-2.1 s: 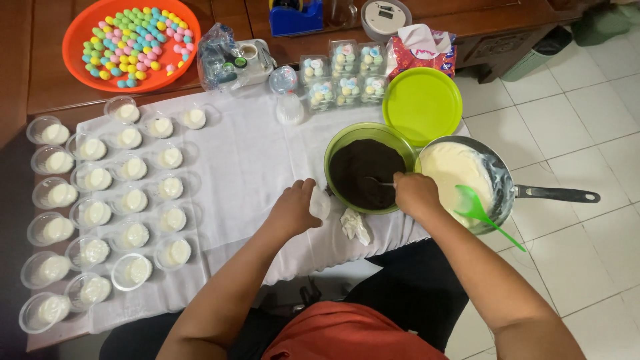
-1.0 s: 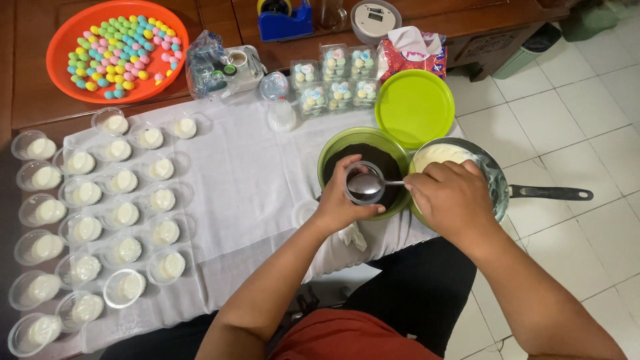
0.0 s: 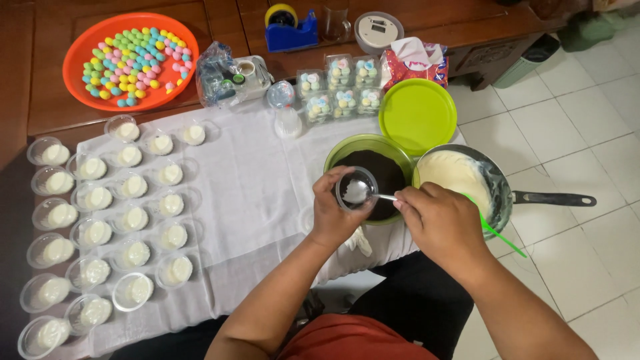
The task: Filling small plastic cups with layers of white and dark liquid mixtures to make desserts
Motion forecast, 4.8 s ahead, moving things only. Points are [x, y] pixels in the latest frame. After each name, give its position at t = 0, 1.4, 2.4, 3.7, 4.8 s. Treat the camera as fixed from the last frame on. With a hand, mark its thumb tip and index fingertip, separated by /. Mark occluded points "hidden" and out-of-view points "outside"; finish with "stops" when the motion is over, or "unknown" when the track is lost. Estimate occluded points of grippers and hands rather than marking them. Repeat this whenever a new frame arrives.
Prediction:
metal spoon: [384, 197] [388, 174] stops
green plastic ladle: [488, 226] [500, 192] [504, 204] [502, 206] [493, 200]
small clear plastic cup: [356, 189] [363, 197] [368, 204] [462, 191] [455, 188]
left hand: [372, 195]/[337, 172] [368, 222]/[351, 172] [372, 232]/[358, 181] [461, 215]/[455, 174] [462, 206]/[442, 171]
right hand: [400, 202]/[403, 202] [509, 194]/[507, 195] [521, 200]/[521, 208] [518, 230]/[526, 231] [518, 230]/[524, 235]

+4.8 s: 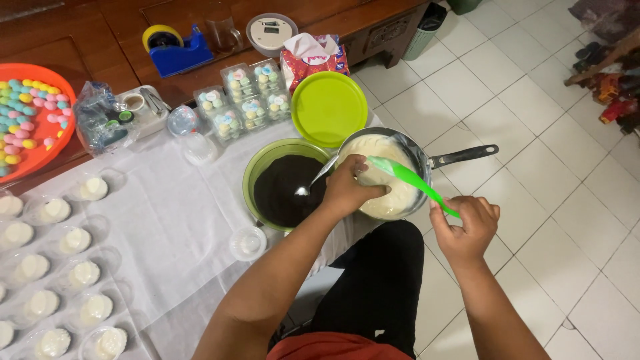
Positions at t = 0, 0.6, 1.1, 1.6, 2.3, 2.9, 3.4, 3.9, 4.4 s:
metal spoon: [320, 174] [320, 174] [320, 174] [320, 174] [320, 174] [314, 188] [303, 194] [314, 179] [281, 188]
green plastic ladle: [410, 177] [412, 176] [424, 164] [401, 195] [396, 195] [396, 195] [396, 195] hidden hidden
small clear plastic cup: [371, 176] [374, 175] [372, 171] [218, 200] [105, 217] stops
small clear plastic cup: [247, 243] [247, 243] [247, 243] [247, 243] [247, 243] [249, 249] [247, 246] [252, 202] [269, 199]
left hand: [387, 190]/[363, 160] [386, 193]/[366, 155] [384, 192]/[364, 153] [236, 211]/[198, 186] [125, 221]/[81, 217] [248, 272]/[249, 230] [251, 271]/[242, 235] [269, 220]/[240, 179] [293, 218]/[267, 179]
right hand: [437, 198]/[442, 203] [432, 198]/[441, 204] [438, 186]/[447, 198] [415, 209]/[420, 200] [386, 196]/[393, 181] [321, 179]/[323, 179] [311, 194]/[308, 193] [327, 182]/[326, 178] [296, 184]/[301, 189]

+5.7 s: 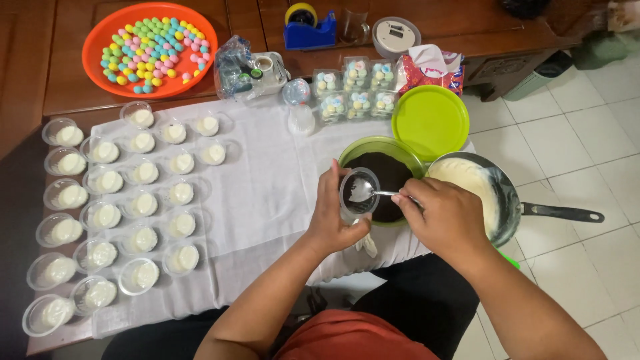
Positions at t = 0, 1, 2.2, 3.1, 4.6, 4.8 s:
metal spoon: [386, 193] [421, 179] [397, 196] stops
green plastic ladle: hidden hidden [516, 202] [493, 232] [524, 209] [533, 210]
small clear plastic cup: [359, 191] [320, 173] [380, 204] [426, 192] [472, 190] [475, 195]
left hand: [370, 209]/[336, 161] [312, 172]/[316, 136] [389, 234]/[388, 180] [433, 220]/[427, 176] [481, 215]/[470, 175] [486, 217]/[475, 176]
right hand: [399, 199]/[404, 198] [434, 188]/[437, 186] [533, 209]/[528, 208] [512, 253]/[511, 256] [540, 238]/[546, 243] [542, 239]/[548, 242]

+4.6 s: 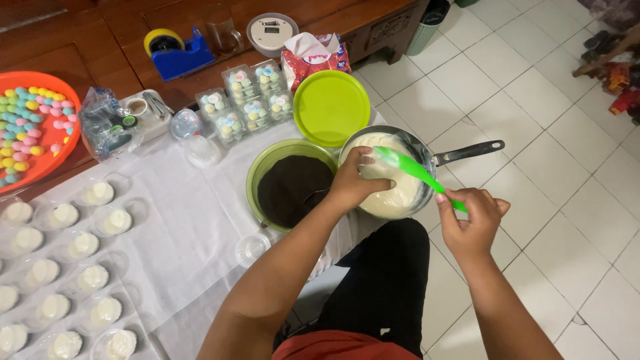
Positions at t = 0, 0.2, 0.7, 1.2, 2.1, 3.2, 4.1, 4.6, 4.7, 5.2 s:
metal spoon: [321, 192] [321, 192] [321, 192] [321, 192] [313, 195] [304, 186] [284, 207] [281, 213] [280, 211] [329, 184]
green plastic ladle: [418, 171] [430, 167] [416, 182] [388, 202] hidden hidden hidden hidden hidden hidden
small clear plastic cup: [374, 168] [378, 172] [354, 180] [148, 250] [118, 261] stops
small clear plastic cup: [253, 249] [253, 249] [253, 249] [253, 249] [253, 251] [283, 192] [275, 203] [275, 206] [275, 204] [265, 210]
left hand: [390, 188]/[371, 152] [394, 188]/[376, 152] [366, 202]/[348, 159] [175, 251]/[131, 242] [247, 275]/[246, 234] [292, 212]/[272, 178] [292, 220]/[242, 179] [293, 209]/[248, 194] [294, 209]/[251, 191] [285, 222]/[241, 187]
right hand: [440, 193]/[444, 196] [446, 191]/[450, 192] [434, 201]/[436, 198] [404, 211]/[409, 200] [325, 186]/[327, 189] [325, 186]/[324, 181] [311, 202]/[319, 201] [310, 207]/[318, 208] [309, 208]/[317, 207] [347, 185]/[349, 183]

